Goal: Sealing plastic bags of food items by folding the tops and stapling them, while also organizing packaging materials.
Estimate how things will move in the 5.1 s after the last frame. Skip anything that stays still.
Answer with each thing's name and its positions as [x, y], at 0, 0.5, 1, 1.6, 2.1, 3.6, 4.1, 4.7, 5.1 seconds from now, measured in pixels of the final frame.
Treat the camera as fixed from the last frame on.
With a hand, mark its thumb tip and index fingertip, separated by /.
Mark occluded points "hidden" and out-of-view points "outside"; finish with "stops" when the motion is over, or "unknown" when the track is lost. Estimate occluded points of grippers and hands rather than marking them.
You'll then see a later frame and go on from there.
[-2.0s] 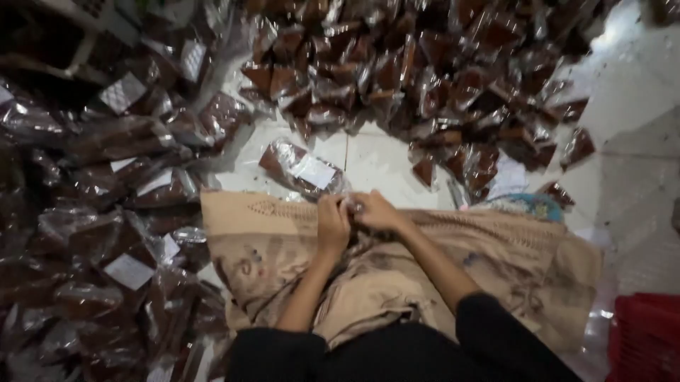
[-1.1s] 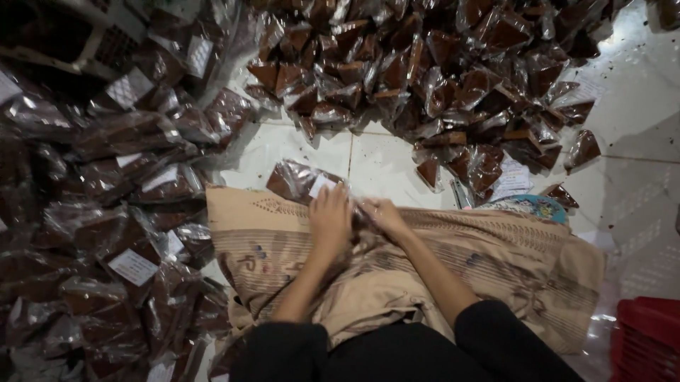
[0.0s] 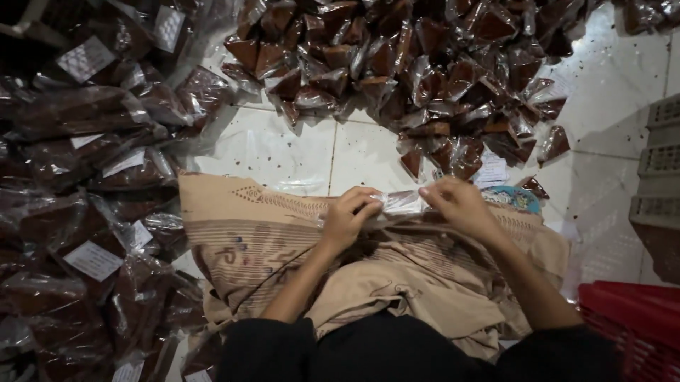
labelled bag of brown wedges: [395, 212] [377, 220] [376, 221] [369, 224] [387, 216] hidden hidden hidden hidden
pink-tipped stapler: [442, 183] [442, 183] [442, 183] [425, 168] [430, 172] [417, 182] [432, 180] stops
clear plastic packing bag: hidden hidden hidden hidden hidden hidden [338, 187] [309, 171] [341, 181]
wrapped brown wedge: [411, 162] [411, 162] [411, 162] [411, 162] [411, 162] [411, 162] [399, 169] [381, 166] [381, 166]
left hand: [381, 206]/[380, 205] [384, 208]/[376, 212] [379, 198]/[371, 211] [383, 230]/[375, 225] [384, 205]/[382, 203] [2, 230]/outside [346, 199]/[339, 181] [311, 156]/[312, 169] [340, 175]/[332, 175]
right hand: [424, 197]/[427, 204] [388, 203]/[395, 194] [377, 215]/[379, 216] [414, 169]/[421, 164] [444, 146]/[428, 155] [409, 181]/[424, 181] [392, 173]/[411, 172] [424, 176]/[427, 161] [390, 180]/[410, 162]

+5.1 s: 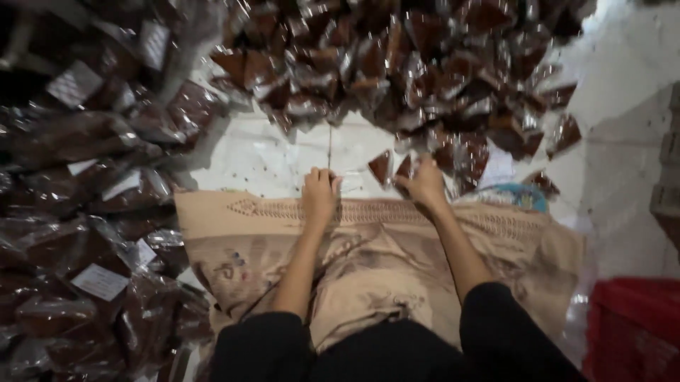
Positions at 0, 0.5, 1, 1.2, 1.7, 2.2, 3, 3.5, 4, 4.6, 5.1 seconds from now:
clear plastic packing bag: [340, 186] [339, 194] [341, 199] [337, 190] [334, 190] [334, 190] [340, 199] [323, 189] [321, 184] [314, 186] [317, 190]
wrapped brown wedge: [380, 167] [366, 175] [346, 194] [338, 184] hidden hidden hidden hidden hidden hidden hidden
wrapped brown wedge: [405, 171] [371, 177] [350, 198] hidden hidden hidden hidden hidden hidden hidden hidden
wrapped brown wedge: hidden [308, 107] [308, 107] [308, 107] [308, 107] [318, 140] [332, 178] [314, 179] hidden hidden hidden
wrapped brown wedge: hidden hidden [409, 139] [409, 139] [409, 139] [388, 151] [359, 182] [345, 186] hidden hidden hidden
wrapped brown wedge: hidden hidden hidden hidden hidden [271, 129] [271, 129] [271, 129] [271, 129] [269, 117] [349, 155]
wrapped brown wedge: hidden hidden hidden hidden hidden hidden hidden hidden hidden [335, 102] [369, 145]
left hand: [340, 179]/[331, 180] [339, 197]/[333, 186] [330, 196]/[332, 191] [340, 196]/[339, 197] [332, 140]/[328, 136] [313, 138]/[310, 135] [360, 197]/[346, 171] [332, 188]/[334, 172] [329, 163]/[325, 149] [280, 127]/[264, 108] [339, 179]/[344, 164]
right hand: [391, 181]/[412, 162] [355, 186]/[370, 148] [338, 198]/[339, 196] [338, 194]/[338, 192] [375, 148]/[421, 138] [379, 150]/[383, 148] [348, 193]/[357, 172] [348, 190]/[342, 178] [332, 199]/[334, 197] [323, 109]/[334, 95] [344, 155]/[362, 125]

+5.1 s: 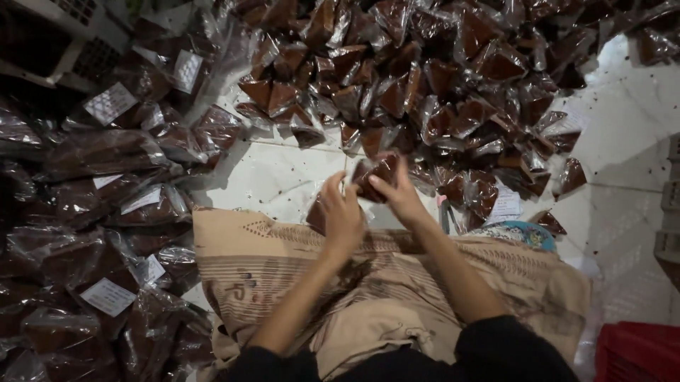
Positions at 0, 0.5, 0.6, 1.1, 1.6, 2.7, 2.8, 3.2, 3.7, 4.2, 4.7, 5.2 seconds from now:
clear plastic packing bag: [327, 212] [323, 202] [321, 199] [320, 200] [323, 200] [315, 198] [312, 194] [313, 196] [313, 196] [306, 191] [316, 196] [312, 177]
wrapped brown wedge: [382, 172] [376, 174] [396, 173] [379, 189] [351, 225] hidden hidden hidden hidden hidden hidden hidden
wrapped brown wedge: hidden hidden hidden hidden [351, 137] [351, 137] [351, 137] [347, 133] [354, 176] [323, 198] hidden hidden
wrapped brown wedge: hidden hidden hidden hidden [374, 150] [374, 150] [374, 150] [375, 159] [384, 182] [380, 213] [360, 207] hidden
left hand: [351, 203]/[357, 188] [350, 213]/[349, 188] [342, 218]/[342, 187] [346, 213]/[342, 186] [343, 218]/[342, 215] [355, 218]/[350, 214] [340, 210]/[335, 201] [363, 141]/[346, 123] [343, 182]/[345, 182] [348, 215]/[331, 188] [352, 230]/[358, 213] [331, 207]/[330, 208]
right hand: [359, 181]/[376, 152] [373, 191]/[380, 172] [376, 183]/[388, 171] [374, 200]/[372, 175] [352, 238]/[345, 219] [345, 216]/[343, 208] [351, 227]/[346, 226] [369, 184]/[368, 167] [387, 179]/[384, 173] [380, 229]/[382, 208] [362, 218]/[352, 198] [418, 217]/[411, 218]

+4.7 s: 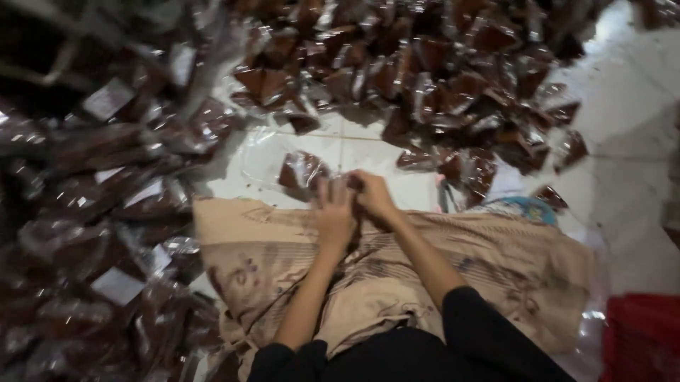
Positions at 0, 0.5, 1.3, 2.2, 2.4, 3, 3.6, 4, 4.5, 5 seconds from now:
clear plastic packing bag: [310, 178] [305, 160] [307, 169] [312, 177] [309, 171] [294, 167] [294, 167] [294, 167] [301, 176] [310, 174]
white paper label: hidden [523, 177] [515, 168] [333, 184] [317, 173] [307, 176] [307, 176] [307, 176] [307, 176] [317, 176]
wrapped brown wedge: hidden hidden hidden hidden hidden [296, 102] [342, 153] [357, 184] hidden hidden
wrapped brown wedge: hidden hidden hidden [390, 118] [390, 118] [389, 107] [412, 141] [368, 184] [380, 190] [353, 197]
left hand: [348, 209]/[353, 192] [326, 188]/[326, 189] [349, 193]/[342, 168] [372, 205]/[367, 206] [338, 180]/[333, 183] [304, 114]/[291, 107] [338, 158]/[337, 146] [344, 172]/[358, 164] [347, 211]/[343, 206] [358, 207]/[356, 202]
right hand: [358, 197]/[347, 178] [415, 193]/[408, 194] [530, 163]/[526, 160] [355, 192]/[357, 185] [341, 193]/[343, 191] [372, 121]/[398, 101] [410, 146]/[411, 128] [383, 198]/[364, 158] [372, 209]/[373, 187] [349, 196]/[351, 194]

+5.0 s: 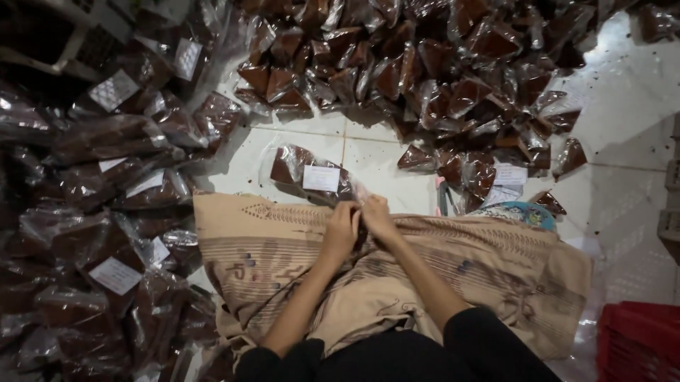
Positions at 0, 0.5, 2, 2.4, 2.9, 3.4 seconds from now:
pink-tipped stapler: [444, 195] [444, 195] [444, 195] [444, 195] [444, 195] [429, 185]
clear plastic packing bag: [313, 177] [327, 184] [375, 230] [378, 231] [388, 227] [385, 229]
white paper label: [321, 178] [339, 188] hidden hidden hidden hidden
left hand: [360, 212]/[358, 207] [376, 233]/[373, 208] [384, 229]/[367, 231] [386, 226]/[375, 213] [395, 228]/[388, 200] [390, 214]/[374, 220]
right hand: [351, 201]/[353, 200] [391, 178]/[374, 183] [374, 225]/[385, 207] [386, 232]/[383, 222] [385, 208]/[378, 223] [421, 186]/[431, 181]

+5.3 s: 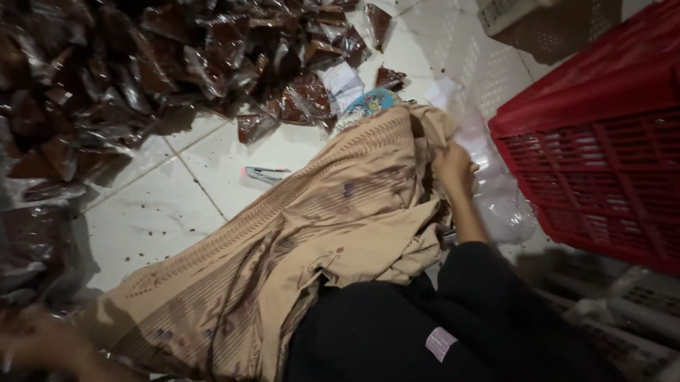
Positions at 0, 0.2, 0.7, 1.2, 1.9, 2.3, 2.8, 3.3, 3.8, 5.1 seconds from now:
stack of empty plastic bags: [491, 180] [491, 180] [491, 180] [488, 191] [474, 155] [469, 164] [480, 180] [404, 130] [274, 272] [245, 284]
left hand: [24, 323]/[13, 309] [101, 288]/[89, 290] [114, 289]/[108, 296] [116, 289]/[114, 295] [115, 288]/[113, 295] [117, 287]/[117, 294] [118, 285]/[116, 292] [302, 195]/[195, 109] [287, 233]/[293, 230] [282, 246]/[289, 249]
right hand: [441, 152]/[443, 153] [431, 189]/[422, 196] [506, 206]/[531, 198] [510, 196]/[519, 198] [472, 134]/[493, 120] [487, 134]/[485, 126] [500, 138]/[500, 132] [518, 33]/[514, 30] [318, 196]/[321, 171] [315, 233]/[314, 238]

